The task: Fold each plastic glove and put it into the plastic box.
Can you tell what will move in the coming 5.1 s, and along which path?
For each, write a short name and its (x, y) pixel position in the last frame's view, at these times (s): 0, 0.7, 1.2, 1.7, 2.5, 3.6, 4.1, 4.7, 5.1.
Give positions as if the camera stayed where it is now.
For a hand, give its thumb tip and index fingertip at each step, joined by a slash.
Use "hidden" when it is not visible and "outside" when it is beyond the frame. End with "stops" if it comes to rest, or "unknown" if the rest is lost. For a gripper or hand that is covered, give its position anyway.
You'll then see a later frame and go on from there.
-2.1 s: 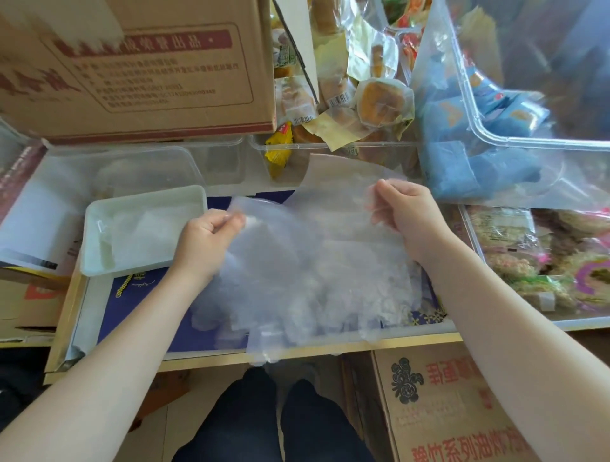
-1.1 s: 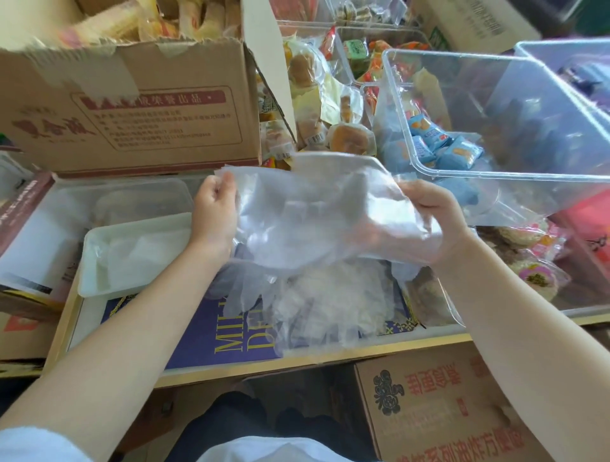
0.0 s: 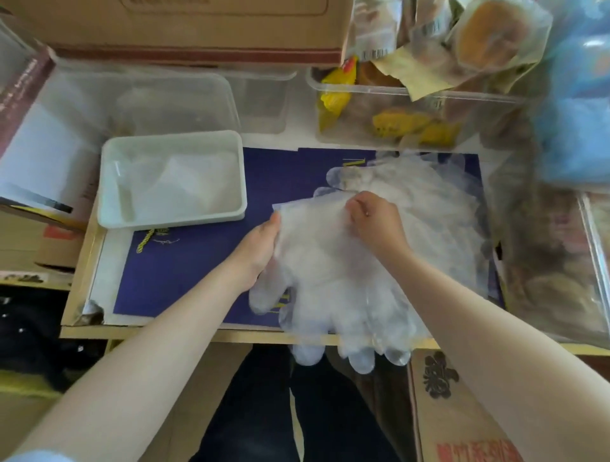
clear plastic gloves: (324, 271) (333, 229) (334, 219) (346, 253) (323, 264) (324, 252) (313, 249) (302, 263) (293, 244)
left hand: (283, 211)/(302, 230) (294, 189)/(305, 176) (281, 211)/(281, 206) (262, 211)/(283, 212) (297, 237)/(295, 240) (316, 237)/(305, 185) (292, 216)/(314, 208) (288, 224)/(292, 201) (272, 221)/(279, 212)
right hand: (354, 200)/(347, 209) (352, 230)/(350, 225) (360, 225)/(353, 218) (404, 227)/(381, 223) (353, 238)/(359, 227) (329, 213)/(343, 190) (341, 198)/(350, 203) (336, 208)/(310, 192) (319, 216)/(308, 204)

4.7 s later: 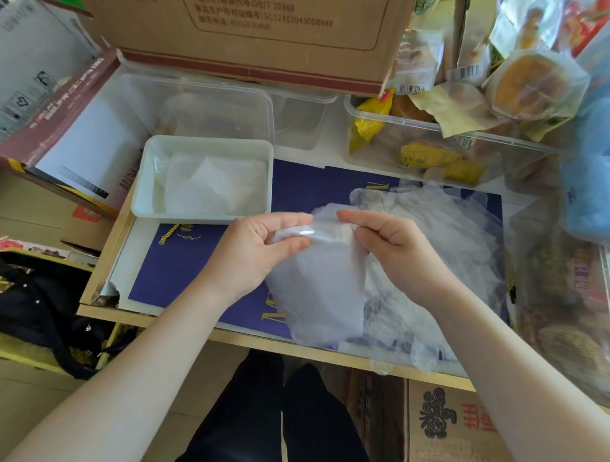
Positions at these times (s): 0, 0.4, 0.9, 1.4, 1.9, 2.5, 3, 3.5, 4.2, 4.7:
clear plastic gloves: (319, 276) (312, 258) (268, 252) (202, 200) (204, 176) (213, 179) (219, 179) (208, 175) stops
clear plastic gloves: hidden hidden hidden hidden hidden hidden hidden (395, 261) (409, 276) (341, 312)
left hand: (311, 237)/(318, 216) (295, 232)/(304, 225) (237, 224)/(233, 221) (172, 166)/(178, 157) (186, 163)/(181, 130) (170, 185)/(174, 176) (170, 185)/(180, 165) (333, 234)/(341, 230) (423, 236)/(417, 223) (345, 246)/(345, 255)
right hand: (357, 228)/(335, 209) (340, 234)/(331, 221) (261, 195)/(274, 205) (213, 179)/(218, 170) (227, 163)/(234, 148) (240, 191)/(234, 160) (247, 184)/(246, 172) (398, 260)/(430, 239) (428, 260)/(426, 267) (434, 258)/(456, 233)

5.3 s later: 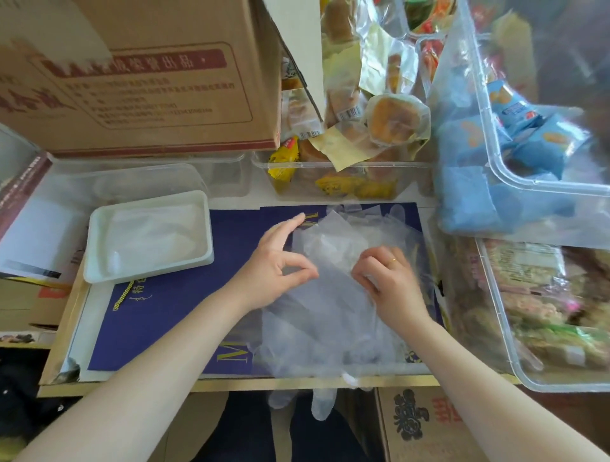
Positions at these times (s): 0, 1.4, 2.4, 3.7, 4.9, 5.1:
clear plastic gloves: (305, 324) (279, 271) (209, 337) (284, 296) (308, 306) (310, 302)
left hand: (314, 272)/(317, 276) (224, 239)/(220, 243) (207, 279)/(208, 288) (277, 241)/(277, 238) (302, 250)/(306, 256) (295, 245)/(299, 247)
right hand: (360, 270)/(360, 272) (321, 224)/(314, 222) (289, 246)/(314, 227) (308, 267)/(304, 263) (353, 253)/(348, 263) (386, 246)/(337, 256)

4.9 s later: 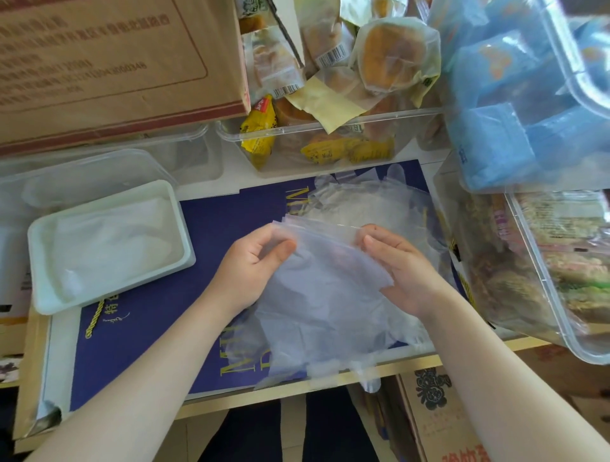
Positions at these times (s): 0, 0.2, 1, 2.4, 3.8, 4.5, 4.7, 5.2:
clear plastic gloves: (315, 300) (315, 294) (286, 275) (281, 327) (265, 334) (150, 310) (139, 330) (118, 351)
clear plastic glove: hidden hidden hidden (373, 253) (319, 253) (215, 191) (173, 209) (188, 246)
left hand: (300, 239)/(306, 246) (289, 233)/(294, 235) (255, 221)/(266, 224) (280, 250)/(290, 252) (265, 264)/(277, 264) (156, 232)/(179, 228) (148, 255)/(173, 258) (143, 281)/(164, 275)
right hand: (361, 233)/(356, 246) (400, 219)/(340, 237) (319, 256)/(302, 260) (371, 269)/(392, 237) (304, 246)/(316, 243) (310, 196)/(311, 164) (194, 223)/(196, 171) (175, 217)/(174, 219)

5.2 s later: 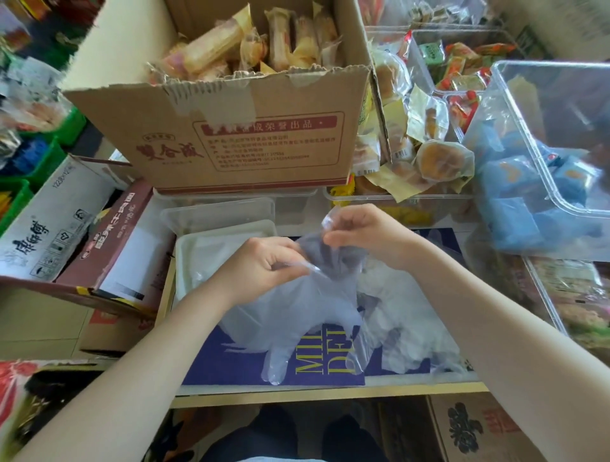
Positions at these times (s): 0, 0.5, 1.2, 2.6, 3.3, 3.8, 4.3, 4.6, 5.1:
clear plastic gloves: (291, 310) (270, 310) (342, 270) (322, 281) (326, 274) (374, 252) (368, 297) (340, 314) (340, 346)
clear plastic glove: (334, 255) (347, 219) hidden hidden hidden hidden hidden hidden hidden
left hand: (315, 269)/(318, 270) (275, 255)/(286, 254) (320, 212)/(335, 211) (316, 245)/(311, 254) (320, 231)/(321, 235) (331, 273)/(323, 277) (337, 260)/(346, 257) (300, 264)/(299, 279) (326, 294)/(325, 295)
right hand: (322, 239)/(326, 240) (388, 195)/(395, 200) (374, 229)/(381, 233) (354, 245)/(342, 252) (349, 262)/(346, 261) (408, 244)/(403, 245) (386, 274)/(387, 277) (379, 345)/(374, 327) (408, 286)/(421, 268)

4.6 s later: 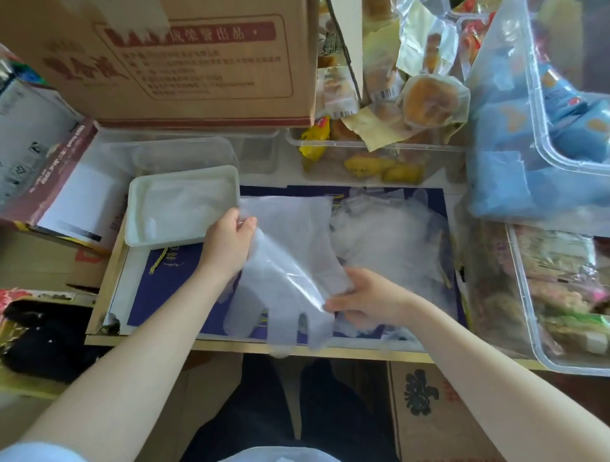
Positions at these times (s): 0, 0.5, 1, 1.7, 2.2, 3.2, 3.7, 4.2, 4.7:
clear plastic gloves: (286, 271) (288, 304) (320, 300) (309, 274) (283, 277) (330, 270) (322, 255) (301, 247) (361, 289)
left hand: (251, 215)/(248, 231) (280, 250)/(279, 251) (328, 245)/(336, 247) (285, 215)/(292, 219) (266, 214)/(269, 218) (308, 193)/(320, 205) (312, 177)/(323, 190) (322, 201)/(323, 222) (347, 216)/(345, 211)
right hand: (322, 307)/(320, 288) (380, 250)/(399, 231) (365, 239)/(371, 242) (384, 235)/(404, 208) (377, 214)/(374, 216) (361, 183)/(362, 195) (329, 226)/(324, 232) (354, 198)/(341, 209) (365, 190)/(364, 206)

